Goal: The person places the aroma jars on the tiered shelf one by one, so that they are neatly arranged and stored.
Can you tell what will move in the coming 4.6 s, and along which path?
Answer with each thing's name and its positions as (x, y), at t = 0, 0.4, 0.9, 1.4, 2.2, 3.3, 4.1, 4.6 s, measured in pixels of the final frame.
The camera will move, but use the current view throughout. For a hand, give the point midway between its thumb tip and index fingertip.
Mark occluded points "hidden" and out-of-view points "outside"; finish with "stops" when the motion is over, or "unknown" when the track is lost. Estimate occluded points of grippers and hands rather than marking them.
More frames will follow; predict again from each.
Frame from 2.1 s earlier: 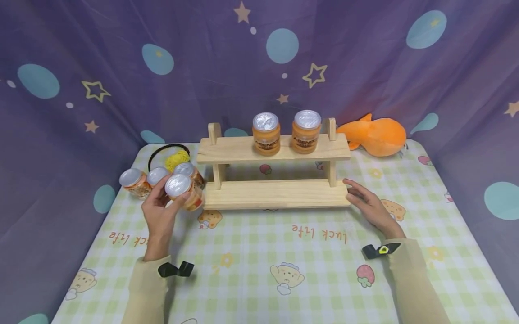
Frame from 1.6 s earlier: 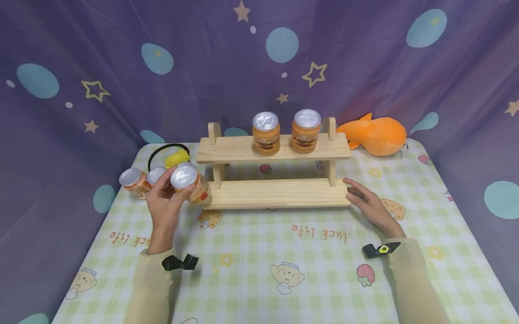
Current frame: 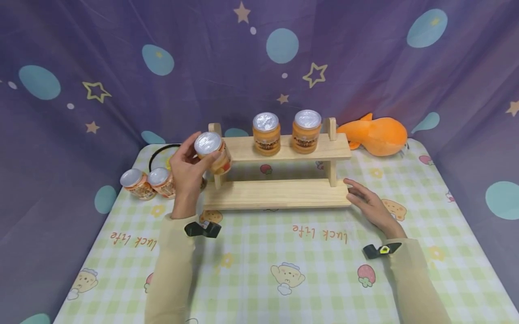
orange aroma jar with foil top: (213, 152) (220, 145) (225, 140) (229, 136) stops
left hand: (203, 143) (211, 135) (217, 129) (220, 125) (221, 122) (181, 135) (142, 151) (119, 162)

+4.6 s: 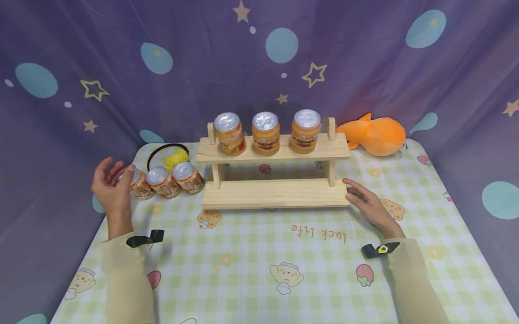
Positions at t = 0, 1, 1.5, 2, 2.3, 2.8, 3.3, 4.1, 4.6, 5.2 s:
orange patterned aroma jar with foil top: (140, 184) (140, 184) (140, 184) (136, 183) (136, 183) (134, 184) (129, 189) (118, 189) (122, 188) (137, 182)
left hand: (117, 162) (114, 174) (125, 175) (128, 175) (128, 175) (125, 176) (118, 180) (107, 181) (110, 178) (127, 172)

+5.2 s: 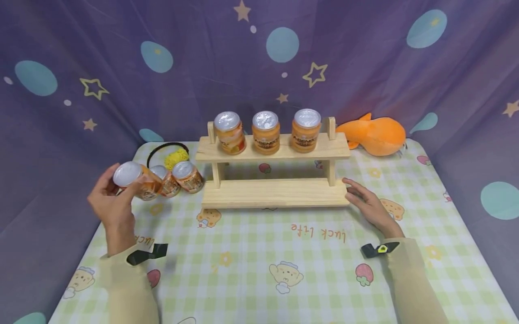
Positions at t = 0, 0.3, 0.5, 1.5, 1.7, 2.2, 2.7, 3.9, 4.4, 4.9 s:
orange patterned aroma jar with foil top: (137, 181) (147, 180) (154, 179) (199, 176) (207, 175) (230, 175) (252, 178) (299, 182) (307, 183) (307, 182)
left hand: (127, 171) (137, 170) (145, 169) (191, 167) (199, 166) (224, 167) (248, 169) (298, 174) (305, 174) (307, 173)

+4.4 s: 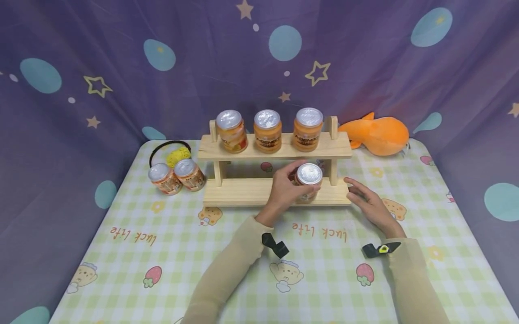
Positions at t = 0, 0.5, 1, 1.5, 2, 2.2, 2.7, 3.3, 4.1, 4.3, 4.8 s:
left hand: (307, 174) (309, 173) (303, 171) (282, 166) (255, 163) (242, 163) (213, 161) (177, 163) (144, 167) (144, 170) (152, 173)

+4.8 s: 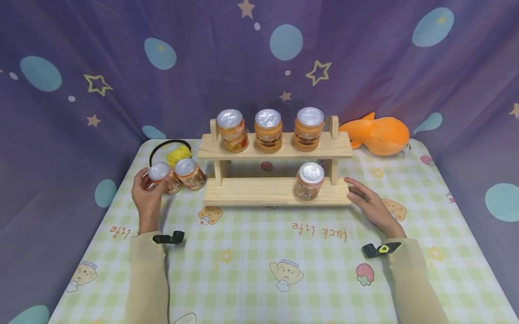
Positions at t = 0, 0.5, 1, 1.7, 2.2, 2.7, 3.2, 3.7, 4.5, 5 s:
orange patterned aroma jar with foil top: (165, 178) (165, 178) (165, 178) (157, 178) (152, 174) (151, 172) (157, 170) (177, 170) (208, 172) (231, 175)
left hand: (152, 172) (155, 168) (156, 169) (146, 169) (141, 163) (140, 162) (147, 160) (167, 159) (200, 162) (224, 165)

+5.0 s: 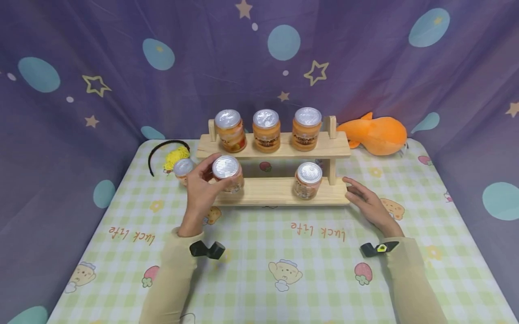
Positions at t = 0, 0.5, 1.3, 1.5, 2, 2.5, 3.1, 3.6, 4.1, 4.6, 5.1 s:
orange patterned aroma jar with foil top: (229, 175) (248, 178) (264, 181) stops
left hand: (222, 165) (243, 169) (259, 172) (261, 172) (263, 173) (257, 171) (218, 162) (179, 155) (167, 158) (174, 163) (180, 164)

